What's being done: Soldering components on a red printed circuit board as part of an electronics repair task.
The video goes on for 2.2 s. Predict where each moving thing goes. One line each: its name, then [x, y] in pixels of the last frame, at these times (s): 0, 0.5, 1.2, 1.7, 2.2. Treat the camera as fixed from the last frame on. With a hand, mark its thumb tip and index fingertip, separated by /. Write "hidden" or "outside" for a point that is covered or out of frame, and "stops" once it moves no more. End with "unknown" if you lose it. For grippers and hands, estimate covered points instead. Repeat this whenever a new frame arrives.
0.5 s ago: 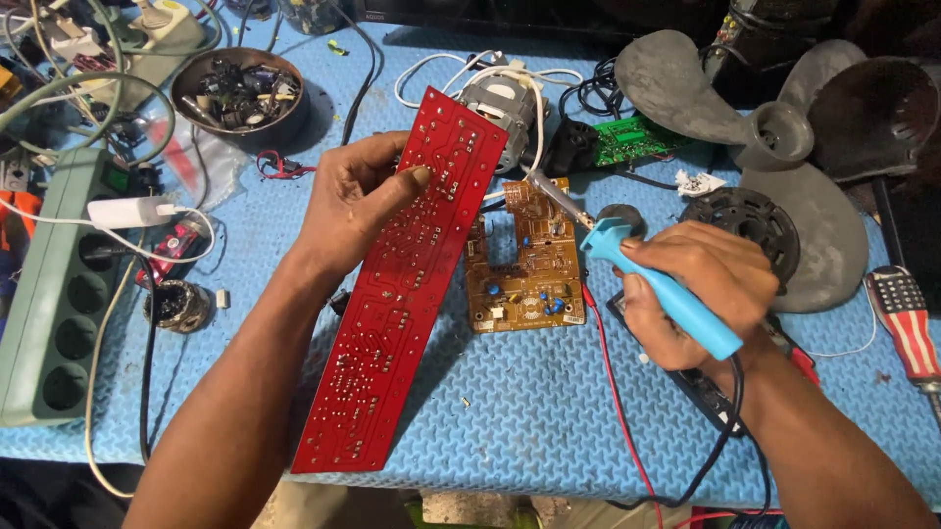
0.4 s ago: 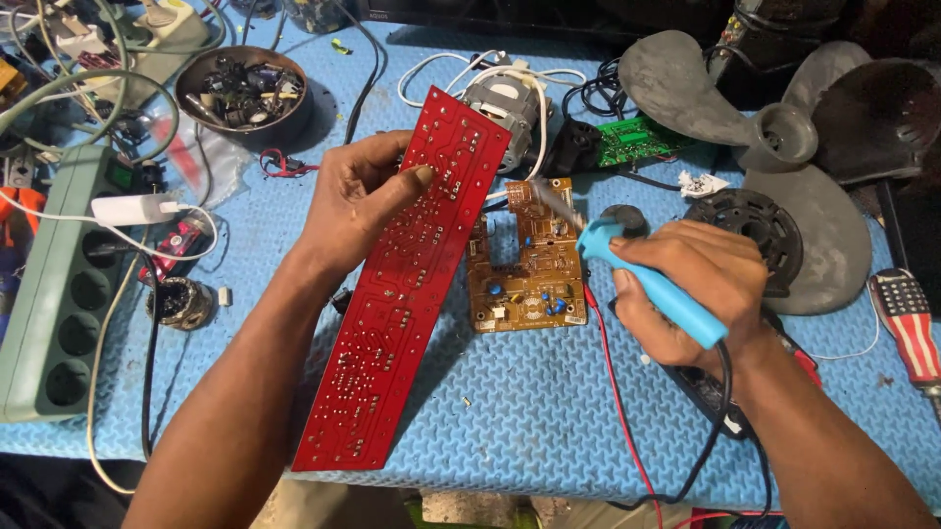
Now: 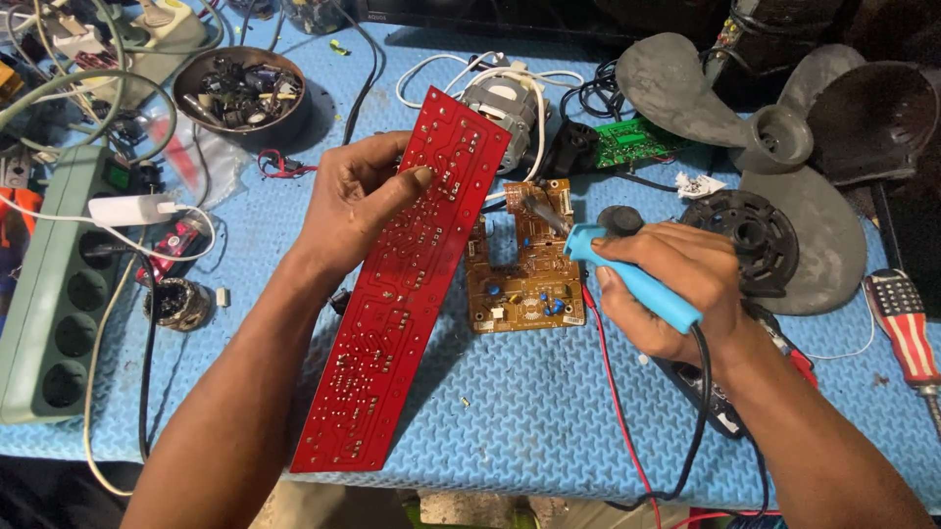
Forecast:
left hand: [427, 172]/[443, 144] [426, 173]/[441, 146] [422, 171]/[442, 163] stops
right hand: [605, 259]/[601, 254] [611, 255]/[606, 244] [638, 293]/[642, 260] [610, 290]/[615, 262] [609, 290]/[614, 262]

